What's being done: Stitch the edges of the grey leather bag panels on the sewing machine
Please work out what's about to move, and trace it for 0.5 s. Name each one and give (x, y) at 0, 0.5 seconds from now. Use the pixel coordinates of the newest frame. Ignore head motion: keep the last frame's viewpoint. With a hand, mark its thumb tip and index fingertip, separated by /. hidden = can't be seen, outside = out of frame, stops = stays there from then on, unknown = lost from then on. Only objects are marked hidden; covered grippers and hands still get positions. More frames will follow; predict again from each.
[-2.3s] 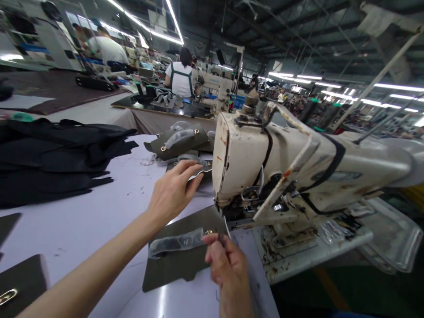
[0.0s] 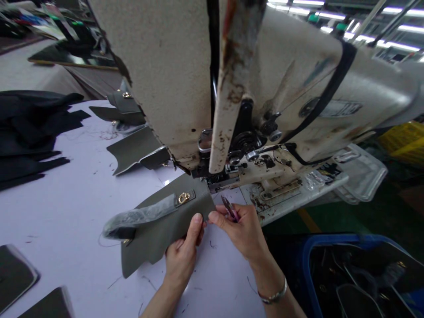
grey leather bag panel with wrapped handle: (169, 223) (174, 213)
left hand: (200, 219)/(202, 228) (162, 256)/(167, 244)
right hand: (210, 214)/(207, 214) (211, 210)/(216, 226)

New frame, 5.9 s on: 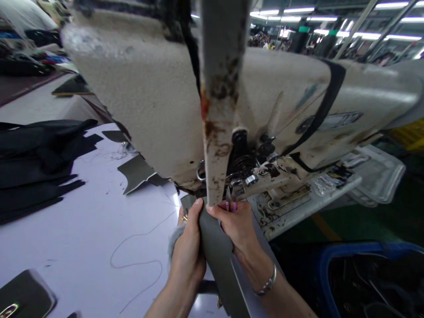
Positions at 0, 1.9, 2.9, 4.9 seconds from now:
grey leather bag panel with wrapped handle: (213, 250) (216, 261) (216, 240) (180, 223)
pink thread snips: (230, 201) (240, 218) hidden (225, 204)
right hand: (208, 207)/(214, 215) (220, 225)/(227, 238) (214, 204)/(217, 213) (208, 200)/(203, 213)

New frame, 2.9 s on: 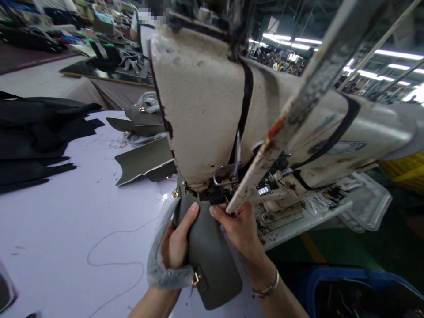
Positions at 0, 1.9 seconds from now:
grey leather bag panel with wrapped handle: (209, 247) (174, 225)
right hand: (212, 209)/(213, 219) (206, 204)/(199, 217)

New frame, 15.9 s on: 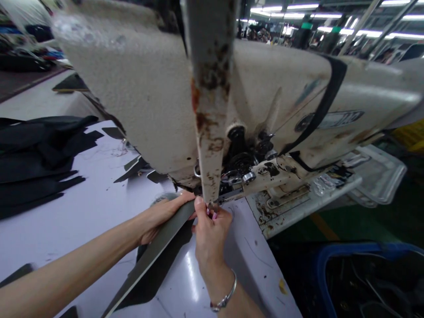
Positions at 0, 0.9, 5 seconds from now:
grey leather bag panel with wrapped handle: (158, 256) (219, 251) (147, 263)
pink thread snips: (213, 213) (229, 203) (198, 278)
left hand: (198, 197)/(193, 215) (204, 198)/(209, 200) (97, 252)/(119, 237)
right hand: (200, 198)/(193, 215) (209, 201)/(212, 209) (157, 302)/(162, 288)

